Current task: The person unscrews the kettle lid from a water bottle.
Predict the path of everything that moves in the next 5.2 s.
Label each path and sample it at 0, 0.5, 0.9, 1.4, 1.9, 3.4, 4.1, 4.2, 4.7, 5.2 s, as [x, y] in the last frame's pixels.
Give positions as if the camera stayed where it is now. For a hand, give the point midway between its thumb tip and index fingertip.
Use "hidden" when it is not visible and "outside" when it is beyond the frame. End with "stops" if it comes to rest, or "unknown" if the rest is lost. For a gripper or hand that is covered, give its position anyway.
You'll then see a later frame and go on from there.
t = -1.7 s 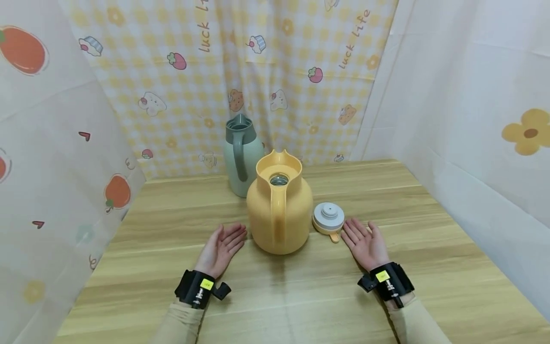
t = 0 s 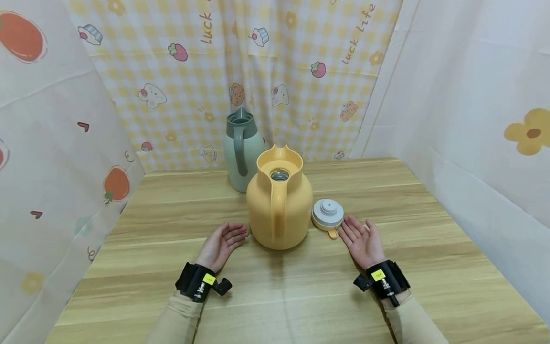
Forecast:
yellow thermos kettle: [279, 200] [279, 200] [279, 200] [279, 200] [279, 200] [279, 200] [272, 204] [268, 205] [242, 212] [211, 215]
left hand: [230, 224] [231, 225] [232, 226] [232, 226] [232, 226] [282, 194] [265, 206] [259, 208] [223, 223] [191, 224]

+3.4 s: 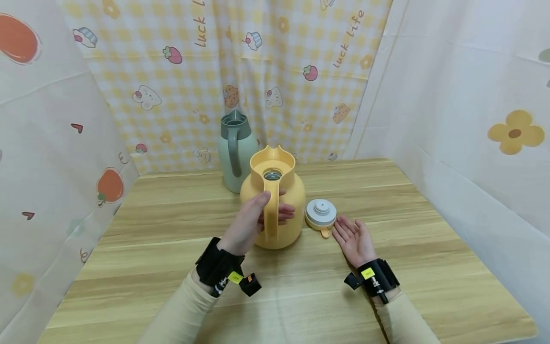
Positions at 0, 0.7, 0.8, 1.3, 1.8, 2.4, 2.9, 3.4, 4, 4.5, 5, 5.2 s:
yellow thermos kettle: [272, 200] [266, 204] [261, 205] [235, 212] [203, 216] [192, 215] [187, 211] [182, 209] [179, 204] [175, 199] [172, 195] [170, 193]
left hand: [275, 193] [258, 204] [252, 207] [217, 221] [185, 222] [174, 218] [169, 214] [167, 209] [164, 202] [160, 196] [156, 189] [155, 187]

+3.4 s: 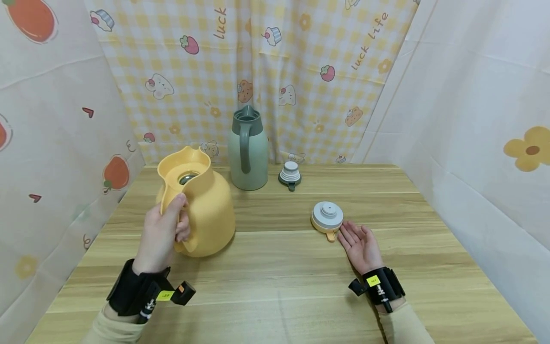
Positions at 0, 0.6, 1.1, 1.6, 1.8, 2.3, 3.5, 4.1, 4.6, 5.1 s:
yellow thermos kettle: [196, 204] [192, 199] [188, 194] [185, 188] [183, 187] [180, 181] [182, 179] [181, 170] [179, 166] [175, 161]
left hand: [180, 203] [177, 195] [174, 189] [170, 182] [168, 180] [163, 173] [155, 168] [154, 159] [150, 154] [145, 148]

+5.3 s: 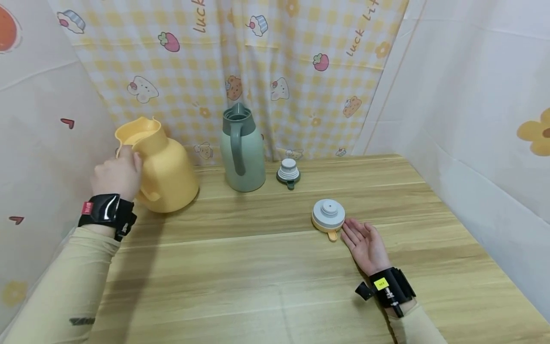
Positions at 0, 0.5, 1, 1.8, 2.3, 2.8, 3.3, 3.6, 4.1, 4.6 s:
yellow thermos kettle: [158, 166] [153, 159] [151, 156] [154, 159] stops
white and yellow kettle lid: [327, 216] [327, 216] [327, 216] [327, 216] [327, 216] [329, 215] [324, 216] [299, 218] [249, 215] [215, 208]
left hand: [125, 154] [121, 146] [121, 142] [152, 141] [309, 207] [327, 213] [323, 217] [297, 220] [244, 216] [210, 208]

